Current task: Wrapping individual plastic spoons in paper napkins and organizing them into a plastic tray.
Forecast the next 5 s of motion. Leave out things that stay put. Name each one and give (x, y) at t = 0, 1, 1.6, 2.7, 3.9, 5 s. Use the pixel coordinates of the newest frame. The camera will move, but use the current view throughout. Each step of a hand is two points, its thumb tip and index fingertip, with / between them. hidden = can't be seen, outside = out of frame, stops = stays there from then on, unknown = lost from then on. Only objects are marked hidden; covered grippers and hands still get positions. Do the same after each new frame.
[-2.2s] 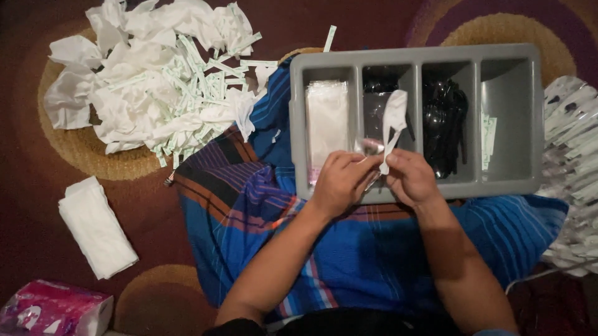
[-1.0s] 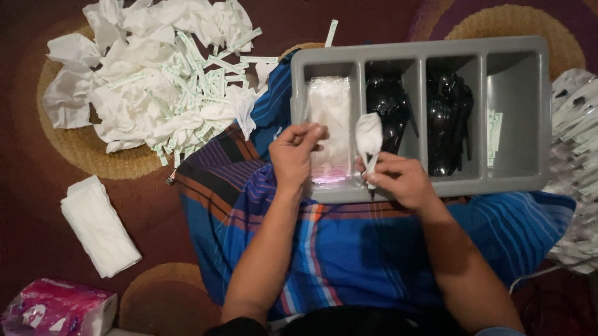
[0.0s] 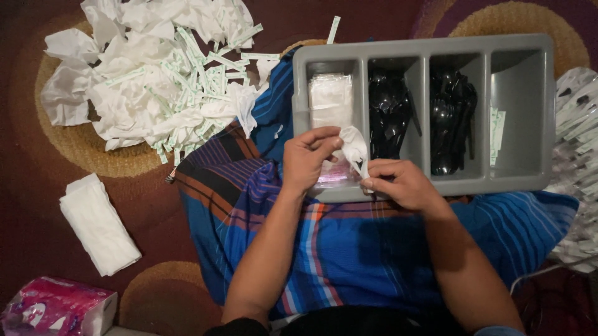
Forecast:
napkin-wrapped black utensil: (356, 153) (354, 146) (353, 145) (340, 132) (341, 132) (336, 128)
clear plastic sleeve: (329, 126) (346, 123) (349, 129) (333, 124) (329, 121) (320, 117)
paper-wrapped toothpick: hidden hidden hidden hidden (529, 120) (370, 165)
left hand: (340, 141)/(335, 130) (360, 163)/(354, 147) (363, 164)/(354, 158) (357, 146)/(332, 153) (352, 147)/(338, 153) (355, 140)/(341, 142)
right hand: (366, 185)/(365, 189) (366, 181)/(366, 187) (364, 179)/(364, 181) (494, 140)/(499, 137) (530, 138)/(533, 132) (385, 177)/(386, 169)

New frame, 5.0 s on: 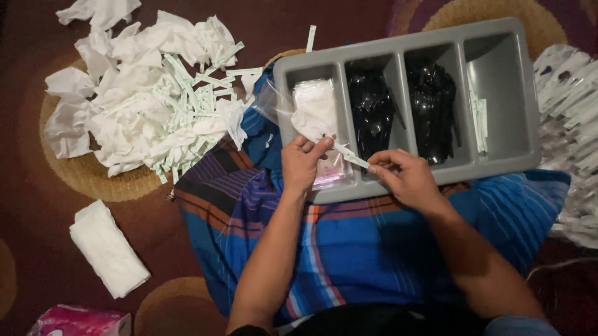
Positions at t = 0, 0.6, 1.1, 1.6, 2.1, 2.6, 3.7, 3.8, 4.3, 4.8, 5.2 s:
napkin-wrapped black utensil: (318, 129) (321, 130) (323, 133) (327, 134) (335, 138) (324, 133) (315, 124) (315, 124) (319, 122) (329, 122) (372, 135)
clear plastic sleeve: (301, 119) (303, 121) (307, 124) (312, 125) (325, 127) (313, 126) (315, 126) (315, 126) (322, 127) (331, 130) (370, 145)
paper-wrapped toothpick: (356, 161) (354, 154) (354, 154) (354, 152) (354, 155) (345, 146) (338, 135) (338, 135) (340, 135) (341, 135) (369, 161)
left hand: (337, 138)/(324, 141) (337, 144)/(326, 144) (343, 146)/(333, 143) (344, 145)/(336, 150) (356, 153)/(347, 151) (340, 144)/(328, 152) (352, 151)/(344, 152) (353, 151)/(345, 151) (357, 156)/(347, 155) (357, 158)/(346, 158) (372, 195)/(365, 184)
right hand: (371, 171)/(371, 163) (367, 164)/(368, 158) (366, 164)/(367, 159) (367, 163)/(368, 158) (368, 163)/(370, 155) (363, 166)/(364, 159) (363, 158)/(372, 150) (363, 157)/(375, 145) (360, 157)/(361, 147) (386, 146)/(384, 140) (372, 141)/(374, 131)

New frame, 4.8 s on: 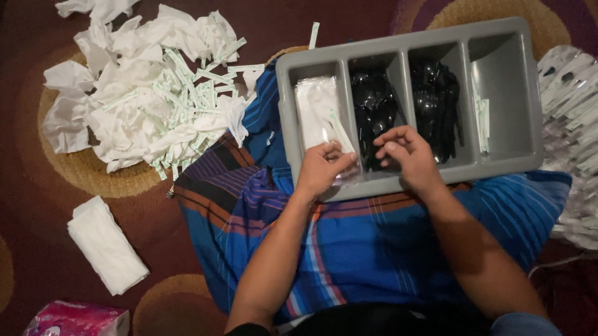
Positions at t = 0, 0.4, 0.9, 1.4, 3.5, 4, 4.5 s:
napkin-wrapped black utensil: (329, 121) (372, 134) (394, 126) (540, 111) hidden hidden hidden
clear plastic sleeve: (332, 129) (370, 144) (389, 134) (525, 117) hidden hidden hidden
paper-wrapped toothpick: (341, 134) (369, 160) (382, 151) hidden hidden hidden hidden
white paper napkin: (234, 119) (234, 119) (234, 119) (234, 119) (234, 119) (234, 119) (220, 87)
left hand: (357, 157)/(346, 157) (373, 194)/(366, 183) (367, 187)/(365, 170) (362, 187)/(368, 178) (346, 170)/(345, 169) (342, 171)/(343, 168) (235, 110)/(233, 106)
right hand: (386, 145)/(385, 139) (373, 141)/(374, 130) (392, 124)/(401, 115) (589, 99)/outside unknown

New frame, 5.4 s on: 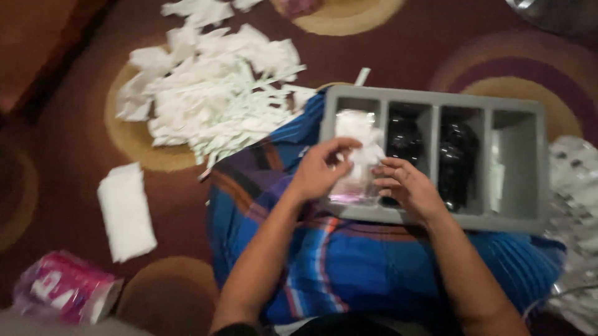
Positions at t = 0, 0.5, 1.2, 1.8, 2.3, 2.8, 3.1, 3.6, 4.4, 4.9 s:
white paper napkin: (363, 161) (392, 174) (386, 172) (395, 165) (392, 165) (389, 164) (387, 163) (383, 165) (375, 169) (364, 174)
left hand: (349, 162)/(356, 141) (377, 192)/(385, 178) (369, 184)/(381, 171) (354, 166)/(359, 151) (351, 162)/(354, 150) (347, 157)/(350, 146) (345, 153)/(345, 142) (346, 147)/(342, 137) (338, 141)/(339, 137) (324, 131)/(325, 131)
right hand: (395, 167)/(387, 158) (402, 176)/(406, 164) (401, 174)/(405, 167) (435, 165)/(435, 163) (443, 163)/(442, 161) (439, 163)/(439, 160) (439, 163)/(438, 160) (431, 164)/(431, 164) (413, 168)/(419, 165) (403, 173)/(408, 170)

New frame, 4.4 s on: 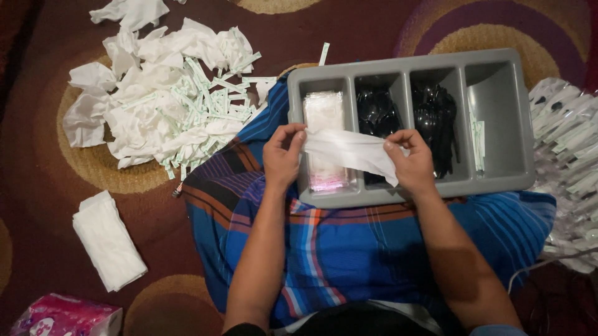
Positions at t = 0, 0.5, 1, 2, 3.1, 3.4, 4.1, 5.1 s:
white paper napkin: (349, 151) (339, 158) (364, 154) (317, 134) (329, 132) (336, 141) (371, 157) (370, 153)
black plastic spork: hidden hidden hidden hidden (349, 152) (351, 165) (357, 177) (353, 176)
left hand: (303, 133)/(303, 128) (286, 125)/(287, 124) (365, 173)/(370, 182) (313, 141)/(305, 132) (345, 154)/(336, 139) (345, 159)/(339, 142) (357, 170)/(355, 154) (359, 176)/(357, 172)
right hand: (385, 145)/(391, 140) (376, 152)/(381, 148) (392, 144)/(397, 143) (375, 155)/(386, 145) (349, 164)/(355, 155) (373, 150)/(370, 143) (387, 139)/(378, 144) (379, 143)/(384, 133)

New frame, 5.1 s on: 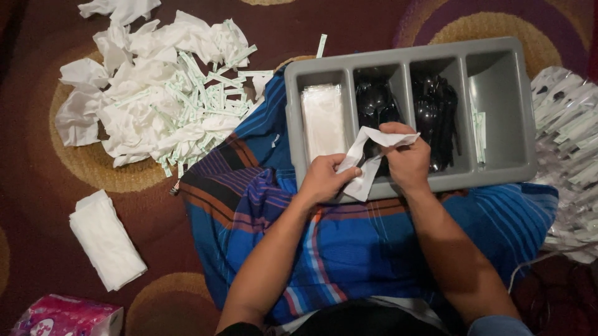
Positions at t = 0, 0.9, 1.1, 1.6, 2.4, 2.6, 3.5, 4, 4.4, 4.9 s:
white paper napkin: (368, 149) (359, 136) (360, 138) (366, 145) (377, 140) (368, 143) stops
black plastic spork: (351, 174) (346, 162) (346, 163) (354, 160) (364, 153) (359, 156) (359, 160) (361, 157) stops
left hand: (357, 173)/(355, 169) (350, 156)/(347, 147) (351, 156)/(349, 147) (356, 162)/(355, 152) (360, 181)/(357, 166) (400, 299)/(406, 286) outside (384, 252)/(389, 240) (363, 251)/(362, 243) (349, 192)/(339, 180)
right hand: (377, 139)/(383, 129) (369, 156)/(364, 151) (410, 136)/(401, 126) (374, 144)/(377, 130) (379, 138)/(385, 129) (378, 141)/(381, 130) stops

